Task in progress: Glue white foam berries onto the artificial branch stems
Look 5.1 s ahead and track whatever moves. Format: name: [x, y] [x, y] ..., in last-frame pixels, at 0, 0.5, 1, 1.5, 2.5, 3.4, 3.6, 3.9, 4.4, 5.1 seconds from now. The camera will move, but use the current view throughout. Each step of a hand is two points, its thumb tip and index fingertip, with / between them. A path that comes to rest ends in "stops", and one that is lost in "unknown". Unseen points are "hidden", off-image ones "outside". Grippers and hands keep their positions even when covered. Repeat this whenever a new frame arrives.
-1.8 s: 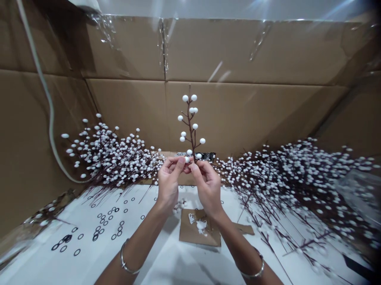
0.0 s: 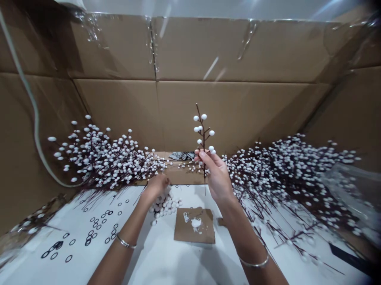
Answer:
brown branch with white berries: [204, 146] [204, 144] [204, 144] [190, 155] [186, 154] [191, 154] [201, 152] [202, 153] [211, 160] [211, 160]
white foam berry: hidden hidden hidden [174, 155] [179, 158] [183, 157] [195, 149] hidden hidden hidden
left hand: [167, 184]/[168, 187] [171, 186]/[172, 186] [178, 180]/[176, 181] [173, 157]/[173, 151] [178, 159]/[177, 156] [178, 158]/[177, 148] [190, 171]/[195, 175] [199, 187]/[202, 192] [199, 185]/[198, 190] [179, 197]/[180, 197]
right hand: [201, 152]/[199, 151] [202, 152]/[201, 151] [202, 152]/[201, 151] [187, 160]/[184, 161] [185, 164]/[184, 166] [187, 161]/[184, 160] [196, 155]/[193, 155] [203, 154]/[195, 150] [214, 148]/[215, 148] [212, 150]/[213, 149]

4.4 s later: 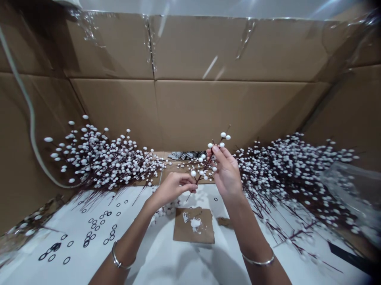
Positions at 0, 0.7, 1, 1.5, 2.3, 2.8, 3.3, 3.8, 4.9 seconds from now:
brown branch with white berries: [210, 160] [210, 160] [211, 161] [200, 164] [186, 168] [187, 168] [186, 168] [186, 167] [209, 173]
white foam berry: hidden hidden [184, 187] [176, 156] [173, 155] [175, 157] [177, 158] [178, 158] hidden
left hand: [198, 185]/[198, 190] [178, 197]/[179, 197] [184, 190]/[186, 190] [175, 157]/[175, 150] [171, 156]/[171, 155] [173, 158]/[172, 157] [175, 160]/[173, 158] [176, 160]/[175, 157] [180, 168]/[183, 167]
right hand: [213, 147]/[214, 147] [211, 149]/[212, 148] [210, 149]/[211, 150] [199, 155]/[198, 157] [182, 167]/[180, 169] [183, 167]/[184, 171] [184, 167]/[183, 172] [185, 165]/[183, 169] [219, 151]/[217, 152]

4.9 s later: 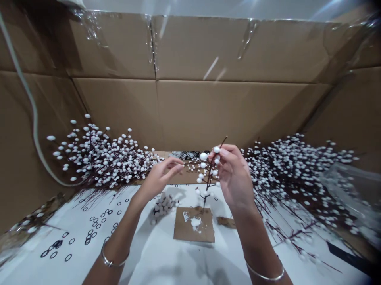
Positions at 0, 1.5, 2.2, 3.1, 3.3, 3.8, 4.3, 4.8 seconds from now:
brown branch with white berries: [210, 173] [188, 193] [192, 196] [194, 197] [193, 197] [191, 198] [193, 196] [198, 175]
white foam berry: hidden [176, 159] [177, 158] [181, 161] [182, 161] [181, 163] [188, 157] [205, 142]
left hand: [181, 167]/[184, 166] [179, 163]/[176, 154] [176, 158]/[175, 155] [181, 162]/[178, 159] [182, 163]/[179, 160] [180, 165]/[179, 160] [185, 167]/[183, 147] [198, 180]/[200, 183]
right hand: [220, 150]/[218, 151] [189, 164]/[185, 169] [189, 166]/[187, 176] [187, 169]/[189, 179] [188, 169]/[188, 179] [185, 171]/[186, 181] [192, 164]/[190, 171] [209, 151]/[200, 155]

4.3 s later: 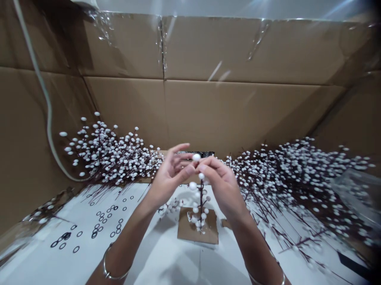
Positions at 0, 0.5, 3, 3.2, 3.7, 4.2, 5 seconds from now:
brown branch with white berries: [201, 196] [205, 176] [233, 159] hidden hidden hidden hidden
white foam berry: [196, 158] [213, 143] hidden hidden hidden hidden hidden
left hand: [194, 167]/[191, 147] [205, 181]/[207, 184] unknown
right hand: [200, 165]/[198, 172] [217, 152]/[208, 155] [236, 167]/[236, 168] [233, 168]/[235, 169] [222, 179]/[226, 178] [228, 180]/[232, 180] [224, 166]/[227, 170]

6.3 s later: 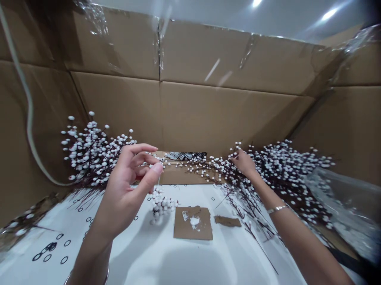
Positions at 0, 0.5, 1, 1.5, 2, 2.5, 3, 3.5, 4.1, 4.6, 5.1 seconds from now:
brown branch with white berries: [235, 160] [228, 167] [221, 166] [225, 155] [232, 157] [234, 159] [237, 159] [238, 159] [240, 163] stops
left hand: [160, 167]/[156, 152] [162, 168]/[157, 152] [167, 168]/[163, 153] [215, 167]/[218, 162] [224, 169]/[224, 161] [232, 170]/[233, 169] [224, 162]/[225, 160] [227, 159]/[227, 158] [228, 166]/[228, 162] [231, 173]/[229, 171] [232, 178]/[230, 177]
right hand: [233, 158]/[236, 156] [229, 173]/[229, 171] [221, 165]/[224, 163] [224, 160]/[226, 159] [228, 160]/[230, 159] [228, 161]/[231, 159] [232, 160]/[232, 160] [235, 163]/[233, 162] [239, 164]/[237, 164] [237, 165]/[238, 165] [233, 164]/[239, 165]

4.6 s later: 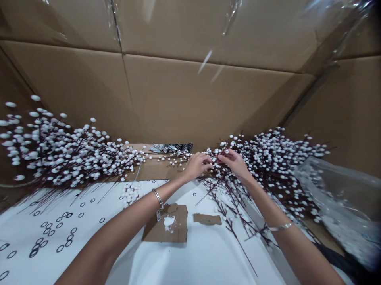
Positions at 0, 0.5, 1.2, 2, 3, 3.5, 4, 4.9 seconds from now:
brown branch with white berries: hidden hidden hidden hidden [204, 165] [138, 125] [114, 121] [102, 111]
left hand: [213, 166]/[211, 164] [215, 171]/[212, 171] [213, 169]/[211, 167] [210, 163]/[214, 164] [194, 168]/[198, 166] [126, 148]/[136, 149] [109, 143]/[116, 142] [98, 141]/[109, 141]
right hand: [218, 157]/[221, 157] [215, 156]/[222, 157] [226, 159]/[229, 158] [239, 148]/[240, 148] unknown

